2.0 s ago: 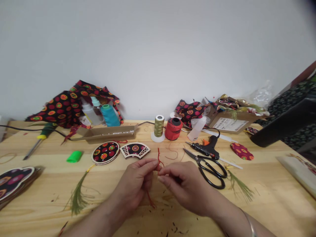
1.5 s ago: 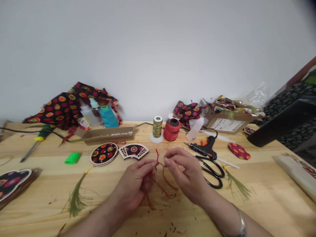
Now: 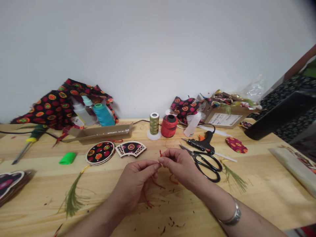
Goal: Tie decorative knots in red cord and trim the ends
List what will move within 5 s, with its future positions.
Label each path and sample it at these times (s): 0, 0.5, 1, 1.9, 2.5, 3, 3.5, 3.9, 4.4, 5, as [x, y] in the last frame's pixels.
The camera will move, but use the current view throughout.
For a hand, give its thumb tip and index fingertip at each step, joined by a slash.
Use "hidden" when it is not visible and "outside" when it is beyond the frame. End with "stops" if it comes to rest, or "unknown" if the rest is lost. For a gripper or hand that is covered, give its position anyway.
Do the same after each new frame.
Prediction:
red cord: [159, 166] [160, 166] [157, 166] [158, 167] [162, 165] [162, 165] [161, 165] [161, 165] [168, 154] [161, 169]
left hand: [161, 165]/[162, 169] [163, 165]/[165, 161] [159, 162]/[161, 165] [159, 163]/[159, 166] [164, 171]/[164, 172] [148, 158]/[150, 167] [157, 162]/[160, 153] [159, 164]/[163, 163] [143, 153]/[145, 169] [140, 152]/[137, 139]
right hand: [160, 159]/[163, 164] [160, 159]/[163, 163] [159, 161]/[158, 162] [165, 155]/[163, 159] [161, 159]/[165, 160] [163, 156]/[168, 159] [161, 162]/[164, 165] [162, 162]/[164, 165] [171, 149]/[172, 151] [162, 168]/[166, 170]

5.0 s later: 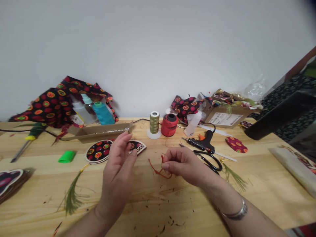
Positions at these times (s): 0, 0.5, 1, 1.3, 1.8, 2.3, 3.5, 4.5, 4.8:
red cord: [162, 169] [162, 167] [162, 167] [162, 167] [163, 167] [162, 168] [156, 160] [155, 162] [158, 166]
left hand: [140, 151]/[137, 138] [162, 165]/[164, 159] [162, 166]/[164, 163] [160, 164]/[164, 166] [162, 165]/[164, 168] [162, 167]/[165, 171] [154, 157]/[155, 160] [155, 157]/[158, 158] [158, 161]/[162, 164]
right hand: [162, 167]/[166, 169] [163, 164]/[164, 166] [161, 164]/[163, 166] [160, 163]/[163, 165] [160, 163]/[165, 165] [160, 166]/[164, 167] [163, 158]/[166, 164] [159, 155]/[159, 157] [156, 159]/[160, 162]

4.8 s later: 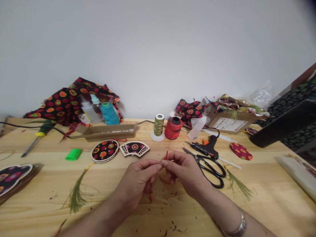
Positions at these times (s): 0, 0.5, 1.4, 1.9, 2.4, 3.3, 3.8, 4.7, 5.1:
red cord: [162, 169] [164, 167] [169, 173] [164, 168] [161, 167] [164, 165] [164, 165] [168, 162] [168, 167]
left hand: [162, 164]/[165, 166] [163, 165]/[167, 167] [169, 174]/[170, 179] [163, 164]/[165, 167] [162, 164]/[163, 169] [164, 165]/[163, 170] [162, 167]/[159, 173] [164, 173]/[170, 175] [150, 157]/[150, 153]
right hand: [161, 161]/[164, 164] [165, 159]/[168, 165] [168, 159]/[165, 168] [161, 164]/[158, 165] [160, 163]/[162, 165] [166, 159]/[169, 163] [166, 160]/[169, 163] [169, 155]/[173, 161] [169, 157]/[173, 161]

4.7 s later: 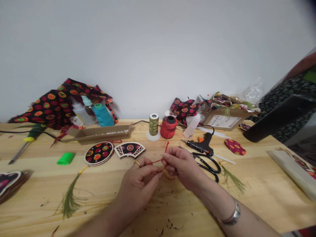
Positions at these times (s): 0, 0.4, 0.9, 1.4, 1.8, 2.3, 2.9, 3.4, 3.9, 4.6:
red cord: [162, 161] [163, 166] [161, 168] [161, 169] [160, 170] [159, 169] [153, 166] [150, 166] [158, 169] [159, 167]
left hand: [159, 173]/[165, 174] [143, 158]/[143, 154] [159, 167]/[163, 160] [159, 167]/[162, 167] [160, 169]/[163, 171] [157, 165]/[159, 166] [154, 161]/[154, 162] [153, 160]/[150, 162] [158, 164]/[157, 167] [160, 165]/[159, 168]
right hand: [163, 154]/[168, 160] [162, 156]/[168, 161] [159, 163]/[163, 166] [158, 164]/[162, 166] [156, 166]/[161, 167] [160, 156]/[161, 169] [154, 178]/[154, 184] [155, 187]/[163, 197] [157, 160]/[159, 164] [161, 156]/[164, 165]

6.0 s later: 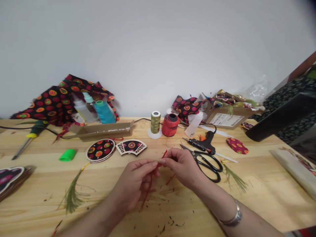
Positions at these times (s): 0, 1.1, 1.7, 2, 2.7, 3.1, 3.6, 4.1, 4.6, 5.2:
red cord: [158, 167] [169, 157] [164, 167] [163, 167] [163, 167] [162, 167] [156, 160] [153, 161] [157, 165] [161, 166]
left hand: [158, 162]/[161, 166] [153, 162]/[155, 164] [162, 165]/[166, 158] [162, 164]/[163, 162] [163, 167]/[163, 170] [161, 164]/[162, 167] [155, 157]/[155, 160] [154, 157]/[152, 161] [158, 160]/[158, 162] [162, 166]/[164, 170]
right hand: [160, 160]/[164, 164] [169, 148]/[175, 154] [161, 161]/[165, 165] [160, 162]/[165, 165] [158, 163]/[165, 165] [158, 159]/[163, 165] [160, 163]/[162, 173] [156, 191]/[152, 190] [163, 154]/[163, 157] [161, 154]/[161, 160]

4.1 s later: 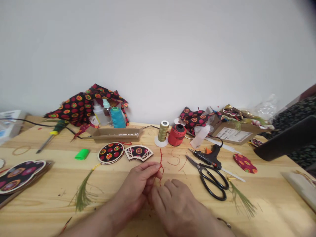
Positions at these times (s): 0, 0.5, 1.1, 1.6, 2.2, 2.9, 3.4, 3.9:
red cord: [160, 169] [164, 173] [168, 175] [166, 173] [166, 172] [168, 173] stops
left hand: [162, 165]/[159, 169] [165, 169]/[165, 170] [169, 175]/[171, 179] [166, 170]/[169, 173] [165, 168]/[168, 174] [167, 172]/[168, 177] [168, 172]/[169, 177] [169, 177]/[168, 186]
right hand: [161, 200]/[157, 199] [170, 163]/[170, 165] [170, 163]/[168, 169] [165, 169]/[165, 171] [167, 166]/[171, 171] [168, 166]/[172, 171] [170, 165]/[172, 168] [171, 165]/[172, 168]

